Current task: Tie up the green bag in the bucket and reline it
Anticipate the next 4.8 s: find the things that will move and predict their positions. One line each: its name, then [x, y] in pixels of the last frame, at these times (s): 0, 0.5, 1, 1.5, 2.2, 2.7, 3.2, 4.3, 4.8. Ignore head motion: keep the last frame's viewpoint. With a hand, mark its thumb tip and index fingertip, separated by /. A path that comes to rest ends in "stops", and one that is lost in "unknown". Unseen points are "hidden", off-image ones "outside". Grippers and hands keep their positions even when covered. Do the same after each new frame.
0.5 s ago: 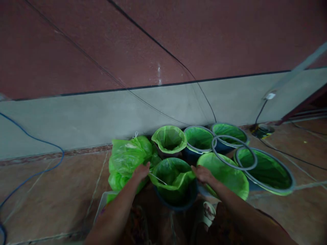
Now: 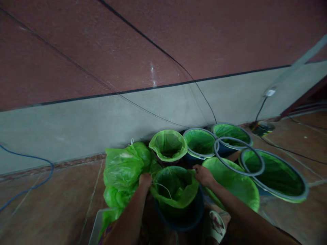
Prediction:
green drawstring bag: [175, 188] [174, 194] [172, 195] [172, 195] [174, 194] [175, 194] [175, 195] [175, 191] [175, 187]
right hand: [198, 176]/[193, 170] [188, 168]/[192, 165] [196, 171]/[192, 170] [199, 172]/[200, 170] [201, 177]/[199, 178] [199, 177]/[196, 177] [198, 177]/[196, 177] [197, 177]/[195, 177] [198, 173]/[194, 173]

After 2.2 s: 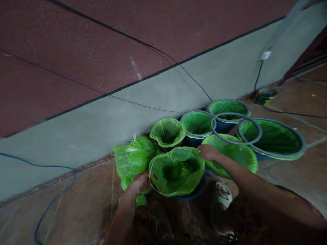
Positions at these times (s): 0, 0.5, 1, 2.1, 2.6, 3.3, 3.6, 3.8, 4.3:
right hand: [200, 155]/[198, 156] [198, 155]/[196, 156] [198, 155]/[195, 156] [196, 155]/[194, 156] [196, 152]/[193, 153] [193, 149]/[188, 148] stops

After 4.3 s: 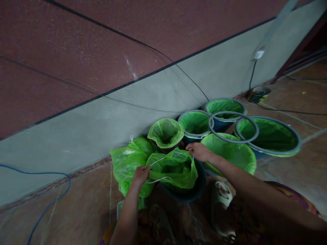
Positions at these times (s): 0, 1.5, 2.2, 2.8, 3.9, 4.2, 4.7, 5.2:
green drawstring bag: [173, 169] [172, 169] [173, 169] [178, 173] [178, 176] [184, 180] [181, 178] [180, 177]
left hand: [150, 167]/[149, 174] [154, 163]/[153, 163] [150, 166]/[150, 165] [136, 153]/[136, 150] [170, 153]/[174, 157] [189, 166]/[191, 166] [179, 155]/[182, 163] [175, 154]/[177, 157]
right hand: [190, 151]/[185, 150] [190, 151]/[186, 151] [190, 152]/[185, 151] [189, 134]/[185, 129] [178, 141]/[177, 141] [176, 148]/[171, 149] [182, 163]/[179, 154] [190, 172]/[192, 177]

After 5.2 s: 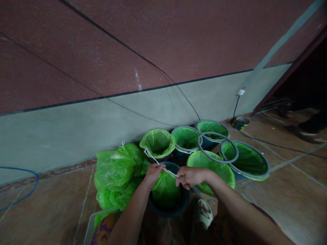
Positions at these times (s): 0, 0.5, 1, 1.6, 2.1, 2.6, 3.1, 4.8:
left hand: [165, 165]/[167, 169] [167, 170]/[173, 170] [166, 165]/[170, 164] [163, 164]/[161, 171] [171, 169]/[171, 173] [168, 169]/[165, 169] [165, 168]/[168, 164] [163, 171]/[164, 169]
right hand: [178, 184]/[179, 189] [168, 168]/[167, 169] [168, 164]/[168, 166] [174, 159]/[181, 167] [168, 157]/[166, 165] [169, 174]/[170, 176] [167, 167]/[167, 169] [162, 181]/[158, 158]

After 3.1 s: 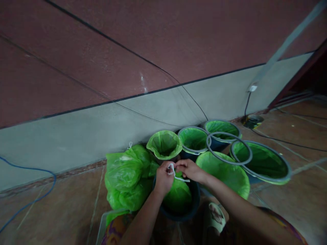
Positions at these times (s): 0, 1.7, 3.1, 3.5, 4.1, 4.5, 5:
green drawstring bag: [177, 193] [165, 192] hidden hidden [118, 156] stops
green drawstring bag: hidden [107, 232] [107, 232] [107, 232] [108, 228] [109, 203] [157, 155]
left hand: [172, 169]/[176, 166] [171, 172]/[172, 171] [117, 161]/[120, 161] [104, 170]/[108, 169] [125, 220]/[123, 223] [94, 204]/[96, 200] [115, 173]/[115, 160]
right hand: [175, 169]/[175, 171] [171, 183]/[166, 160] unknown

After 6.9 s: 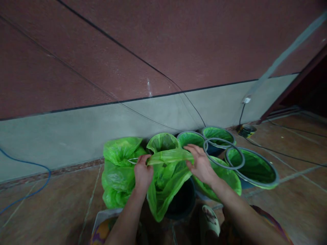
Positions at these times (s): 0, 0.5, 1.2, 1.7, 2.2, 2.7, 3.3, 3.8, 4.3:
green drawstring bag: [168, 177] [177, 174] [182, 165] [176, 162] [175, 162] [171, 190] [174, 218] [170, 206] [175, 191]
left hand: [149, 164]/[152, 156] [154, 167]/[157, 160] [143, 167]/[147, 167] [137, 165]/[138, 161] [123, 189]/[126, 180] [133, 194]/[138, 193] unknown
right hand: [188, 162]/[184, 149] [189, 147]/[185, 145] [213, 143]/[209, 138] [221, 142]/[216, 139] [224, 200]/[214, 196] [213, 235]/[204, 225] [185, 203]/[182, 197] [175, 173]/[175, 170] [207, 152]/[201, 146]

